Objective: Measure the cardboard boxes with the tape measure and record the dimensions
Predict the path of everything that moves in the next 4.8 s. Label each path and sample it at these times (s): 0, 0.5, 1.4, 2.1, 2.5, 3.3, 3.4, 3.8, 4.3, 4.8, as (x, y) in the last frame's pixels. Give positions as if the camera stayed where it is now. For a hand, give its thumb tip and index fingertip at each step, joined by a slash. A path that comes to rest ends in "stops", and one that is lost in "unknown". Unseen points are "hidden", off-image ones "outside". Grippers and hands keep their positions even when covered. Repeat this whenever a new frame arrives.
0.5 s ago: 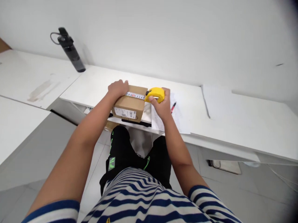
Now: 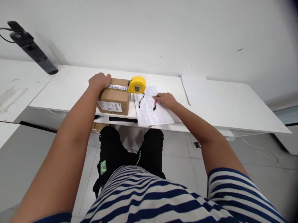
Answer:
small cardboard box: (114, 97) (113, 90) (114, 90) (114, 91) (114, 92) (113, 92) (112, 93) (113, 93) (111, 95) (118, 100)
yellow tape measure: (137, 85) (131, 79) (129, 81) (130, 81) (131, 82) (133, 81) (132, 83) (134, 84) (134, 84) (126, 95)
red pen: (155, 103) (162, 103) (179, 102) (179, 101) (179, 102) (180, 101) (182, 103) (165, 102) (161, 98) (161, 98)
left hand: (112, 73)/(105, 79) (114, 67)/(105, 73) (113, 67)/(106, 75) (113, 67)/(106, 75) (111, 69)/(105, 75) (111, 68)/(104, 75) (110, 69)/(104, 75) (109, 70)/(105, 75) (94, 57)/(99, 61) (118, 76)/(115, 85)

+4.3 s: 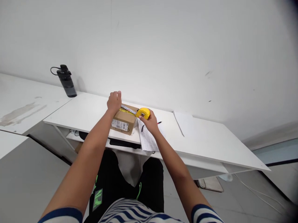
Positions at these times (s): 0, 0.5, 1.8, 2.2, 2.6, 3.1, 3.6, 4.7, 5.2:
small cardboard box: (124, 119) (129, 124) (136, 124) (125, 120) (116, 122) (117, 123) (118, 123) (122, 113) (123, 112)
yellow tape measure: (143, 113) (136, 120) (144, 131) (159, 126) (145, 128) (138, 117) (139, 116) (134, 96) (139, 105)
red pen: (159, 123) (159, 123) (159, 123) (159, 123) (159, 123) (159, 123) (159, 123) (163, 123) (182, 121)
left hand: (118, 92)/(119, 94) (130, 106)/(126, 111) (134, 99)/(134, 109) (111, 104)/(116, 111) (103, 122)/(103, 120) (110, 107)/(114, 108) (113, 110)/(113, 107) (111, 109)/(104, 103) unknown
right hand: (139, 116)/(145, 109) (132, 122)/(137, 112) (140, 132)/(152, 126) (155, 127)/(162, 125) (141, 129)/(148, 125) (135, 121)/(141, 111) (136, 121)/(141, 110) (167, 126)/(163, 122) (176, 123)/(173, 121)

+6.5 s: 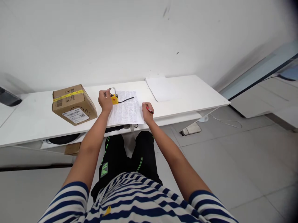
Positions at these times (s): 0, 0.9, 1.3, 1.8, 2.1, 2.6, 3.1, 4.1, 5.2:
yellow tape measure: (114, 98) (117, 97) (117, 97) (117, 97) (117, 97) (117, 97) (117, 97) (109, 98) (86, 90)
red pen: (149, 109) (149, 107) (149, 106) (149, 106) (150, 106) (150, 106) (152, 105) (135, 101) (135, 101)
left hand: (108, 90)/(108, 94) (115, 97)/(113, 99) (115, 97)/(114, 98) (114, 96)/(114, 97) (114, 97)/(113, 97) (113, 97)/(112, 97) (114, 99)/(114, 98) (67, 70)/(67, 78) (54, 105)/(59, 108)
right hand: (144, 102)/(143, 104) (139, 108)/(143, 112) (140, 107)/(143, 112) (140, 107)/(146, 111) (141, 107)/(147, 110) (141, 107)/(147, 110) (141, 104)/(141, 109) (108, 106)/(114, 96) (88, 89)/(89, 86)

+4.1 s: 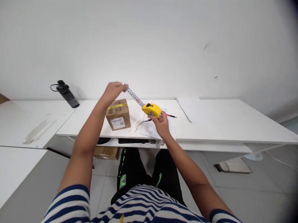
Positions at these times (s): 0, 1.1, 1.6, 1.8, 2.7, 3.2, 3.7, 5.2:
small cardboard box: (118, 115) (118, 115) (121, 115) (126, 115) (128, 114) (130, 117) (131, 118) (120, 126)
yellow tape measure: (152, 110) (130, 101) (138, 102) (142, 103) (143, 101) (144, 107) (144, 113) (142, 109)
left hand: (129, 86)/(126, 92) (107, 109)/(108, 111) (113, 107)/(114, 101) (116, 105)/(118, 104) (117, 105)/(117, 106) (115, 103)/(118, 107) (129, 101)/(127, 105) (100, 115)/(103, 115)
right hand: (150, 116)/(153, 108) (133, 101)/(132, 98) (140, 103)/(140, 99) (144, 104)/(145, 99) (144, 103)/(145, 101) (144, 110)/(148, 109) (142, 117)/(148, 115) (140, 115)/(143, 114)

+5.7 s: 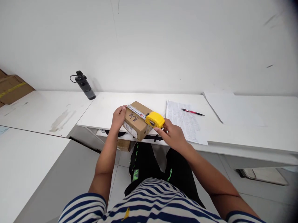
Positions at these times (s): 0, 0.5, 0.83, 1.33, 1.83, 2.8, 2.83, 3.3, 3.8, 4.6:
small cardboard box: (137, 121) (137, 119) (139, 119) (141, 118) (142, 118) (138, 101) stops
yellow tape measure: (155, 120) (150, 118) (155, 120) (163, 123) (162, 123) (215, 116) (214, 115) (217, 117) stops
red pen: (193, 112) (193, 112) (193, 112) (193, 112) (193, 112) (193, 112) (193, 112) (195, 105) (184, 110) (200, 123)
handwritten paper sheet: (186, 123) (186, 123) (186, 123) (186, 123) (186, 123) (186, 123) (186, 123) (186, 117) (175, 117) (169, 119)
left hand: (126, 106)/(128, 106) (133, 102)/(131, 110) stops
right hand: (154, 127)/(157, 122) (147, 124)/(152, 115) (147, 124)/(153, 119) (156, 128)/(161, 123) (153, 127)/(159, 122) (225, 122)/(217, 112) (224, 121)/(216, 111) (201, 110)/(197, 106) (187, 111)/(184, 111) (184, 117)/(184, 124)

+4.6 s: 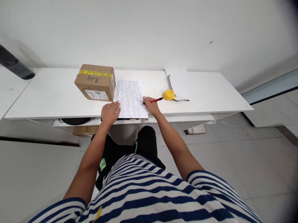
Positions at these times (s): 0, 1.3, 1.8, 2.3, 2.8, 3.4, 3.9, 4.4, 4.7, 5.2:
yellow tape measure: (169, 95) (169, 95) (169, 95) (169, 95) (169, 95) (169, 95) (163, 94) (164, 97) (156, 92) (104, 74)
red pen: (154, 100) (153, 99) (154, 99) (154, 98) (140, 101) (132, 92) stops
left hand: (119, 107)/(121, 103) (118, 106)/(121, 104) (119, 107)/(121, 104) (119, 107)/(121, 104) (117, 109)/(119, 106) (117, 107)/(118, 104) (117, 110)/(118, 107) (106, 86)/(96, 76) (103, 89)/(97, 79) (105, 90)/(92, 74)
right hand: (143, 97)/(143, 103) (143, 100)/(147, 104) (143, 100)/(148, 105) (144, 101)/(150, 105) (143, 100)/(145, 95) (148, 97)/(148, 92) (159, 96)/(165, 91) (158, 96)/(164, 91) (152, 94)/(155, 89) (100, 71)/(104, 72)

